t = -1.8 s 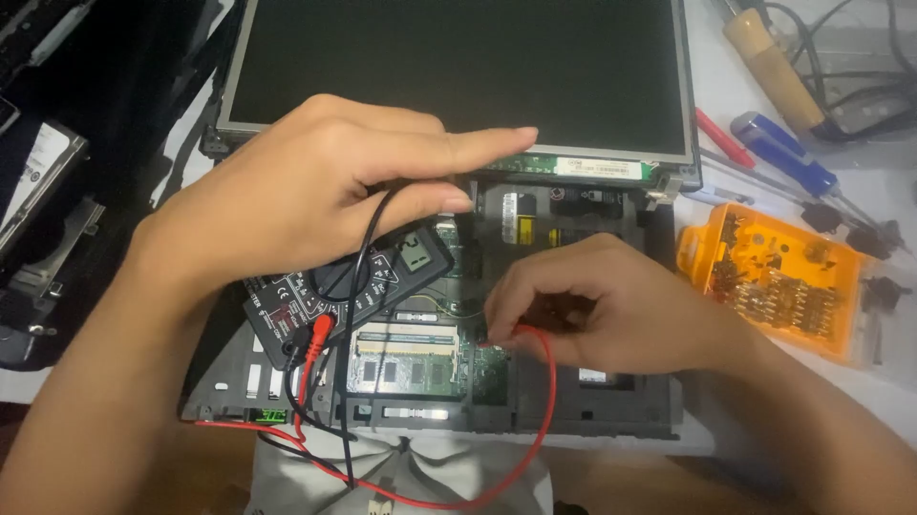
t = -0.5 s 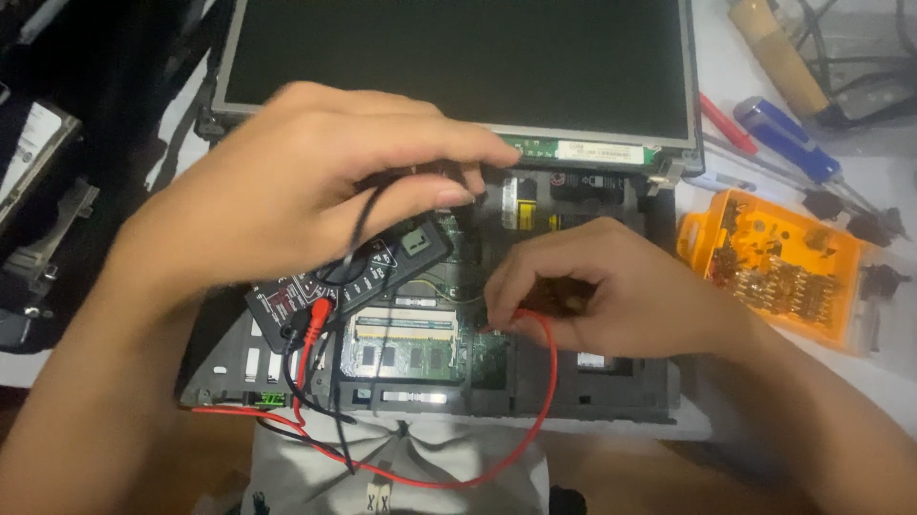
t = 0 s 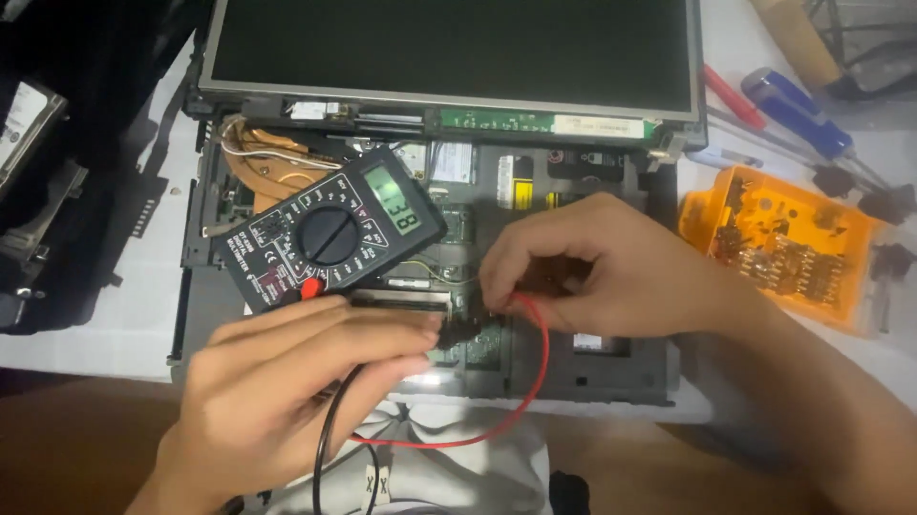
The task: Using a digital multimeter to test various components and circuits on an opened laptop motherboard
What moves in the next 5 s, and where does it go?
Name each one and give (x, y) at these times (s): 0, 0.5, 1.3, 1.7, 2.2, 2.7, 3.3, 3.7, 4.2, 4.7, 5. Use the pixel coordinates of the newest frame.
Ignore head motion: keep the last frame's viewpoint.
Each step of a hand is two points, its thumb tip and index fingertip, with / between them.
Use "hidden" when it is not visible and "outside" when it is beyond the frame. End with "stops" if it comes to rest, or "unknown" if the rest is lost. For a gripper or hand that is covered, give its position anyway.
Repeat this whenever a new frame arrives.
black test probe with lead: (451, 333) (468, 329) (468, 325) (468, 323) (461, 323) (445, 320) (422, 202) (410, 135) (440, 165) (432, 163) (431, 160)
left hand: (416, 363)/(424, 337) (438, 405)/(469, 348) (425, 326)/(508, 333) (446, 341)/(462, 307) (426, 330)/(440, 305) (410, 325)/(424, 301) (391, 222)/(391, 177) (427, 136)/(403, 98) (450, 187)/(445, 153) (464, 203)/(488, 166) (461, 200)/(487, 161)

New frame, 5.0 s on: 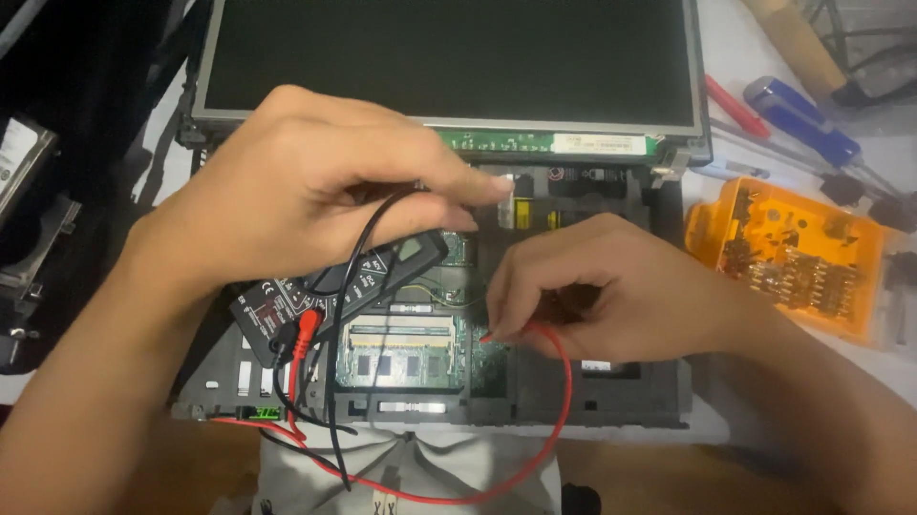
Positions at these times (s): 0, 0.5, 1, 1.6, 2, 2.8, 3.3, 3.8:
black test probe with lead: (434, 192) (431, 193) (426, 205) (413, 194) (417, 179) (419, 177) (421, 183) (416, 177)
left hand: (466, 231)/(491, 191) (465, 215)/(493, 189) (442, 226)/(487, 188) (411, 203)/(415, 203) (415, 187)/(419, 185) (411, 184)/(419, 184) stops

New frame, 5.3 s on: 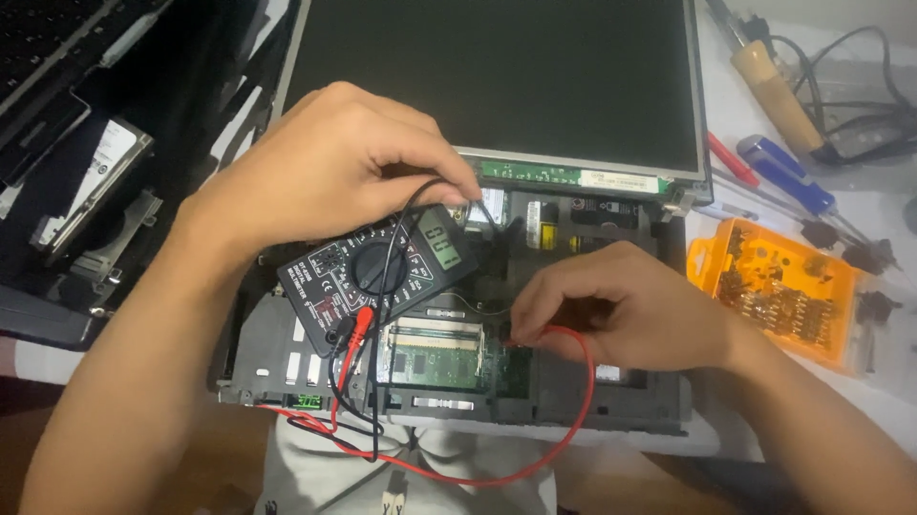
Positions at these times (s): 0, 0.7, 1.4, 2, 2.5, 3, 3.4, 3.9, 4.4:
red test probe with lead: (526, 338) (528, 337) (527, 335) (529, 335) (533, 332) (545, 327) stops
left hand: (460, 195)/(466, 204) (464, 199)/(470, 204) (464, 201)/(470, 203) (471, 201)/(473, 202) (494, 216)/(485, 211) (490, 224)/(439, 202) (477, 242)/(476, 173) (478, 242)/(464, 209) (478, 230)/(456, 198)
right hand: (532, 353)/(525, 343) (533, 352)/(525, 342) (533, 348)/(528, 339) (533, 347)/(531, 340) (540, 340)/(539, 337) (550, 334)/(550, 334) (549, 339)/(547, 336) stops

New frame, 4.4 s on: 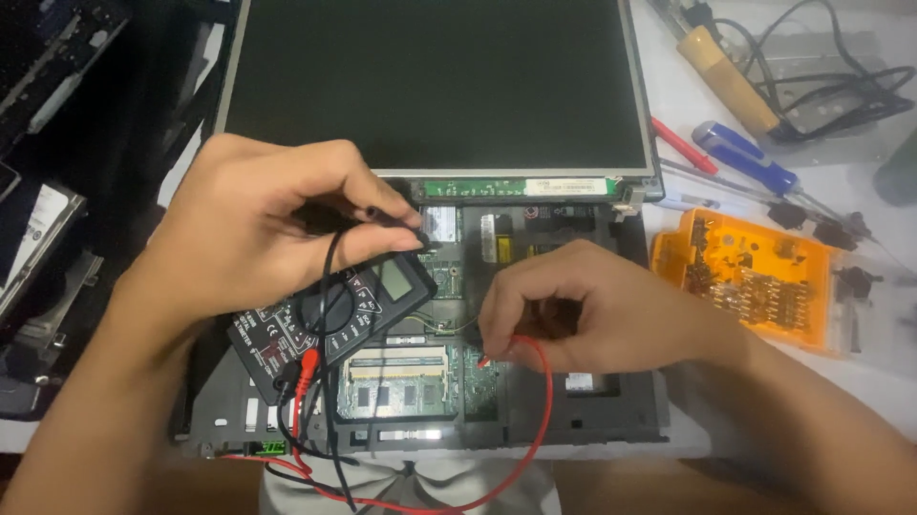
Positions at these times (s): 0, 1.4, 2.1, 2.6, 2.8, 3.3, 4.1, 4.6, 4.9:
black test probe with lead: (401, 229) (416, 243) (432, 241) (441, 270) (445, 259) (445, 273) stops
left hand: (409, 256)/(384, 226) (425, 269)/(412, 245) (438, 271)/(449, 220) (447, 271)/(487, 244) (430, 261)/(482, 233) (384, 177)/(409, 135) (402, 201)/(413, 152) (272, 45)/(266, 34) (268, 55)/(284, 25)

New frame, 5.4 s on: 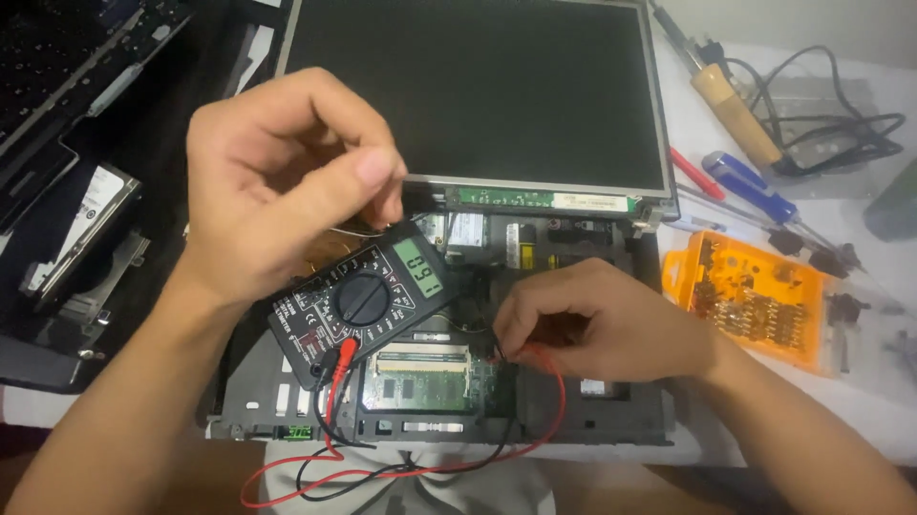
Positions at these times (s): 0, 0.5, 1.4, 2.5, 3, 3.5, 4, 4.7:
black test probe with lead: (486, 275) (486, 275) (486, 275) (486, 275) (486, 275) (471, 259) (454, 219) (469, 236)
left hand: (389, 153)/(383, 173) (387, 159)/(377, 180) (407, 237)/(386, 261) (440, 242)/(418, 257) (448, 247)/(473, 199) (484, 269)/(505, 262) (446, 182)/(453, 186) (462, 206)/(471, 206)

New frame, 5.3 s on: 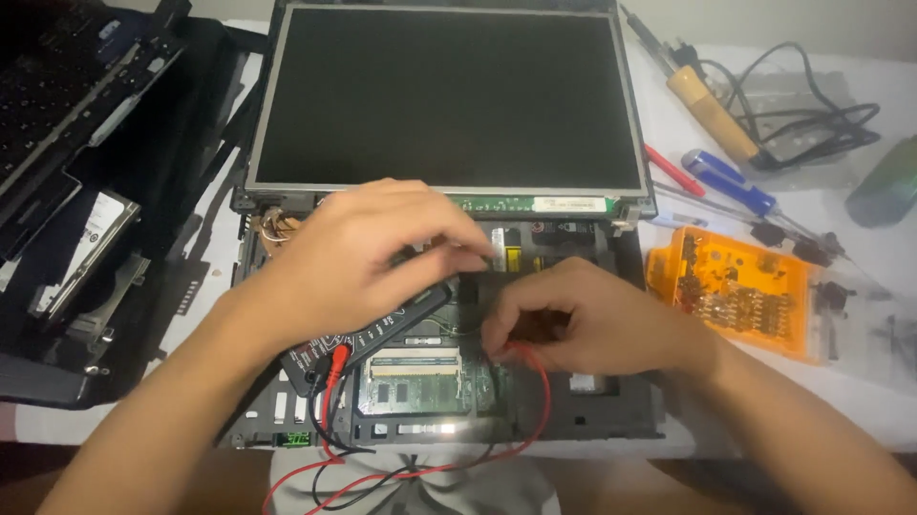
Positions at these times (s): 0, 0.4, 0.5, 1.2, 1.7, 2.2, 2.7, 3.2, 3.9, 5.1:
left hand: (469, 256)/(482, 257) (459, 266)/(475, 252) (451, 238)/(462, 214) (425, 182)/(424, 175) (426, 192)/(425, 188) (414, 223)/(405, 228) (423, 219)/(410, 220) (413, 198)/(401, 205) (394, 189)/(408, 190) (403, 196)/(413, 198)
right hand: (504, 358)/(494, 359) (502, 355)/(497, 356) (506, 356)/(497, 358) (505, 361)/(500, 365) (497, 364)/(508, 370) (507, 363)/(504, 377) (513, 364)/(503, 366) stops

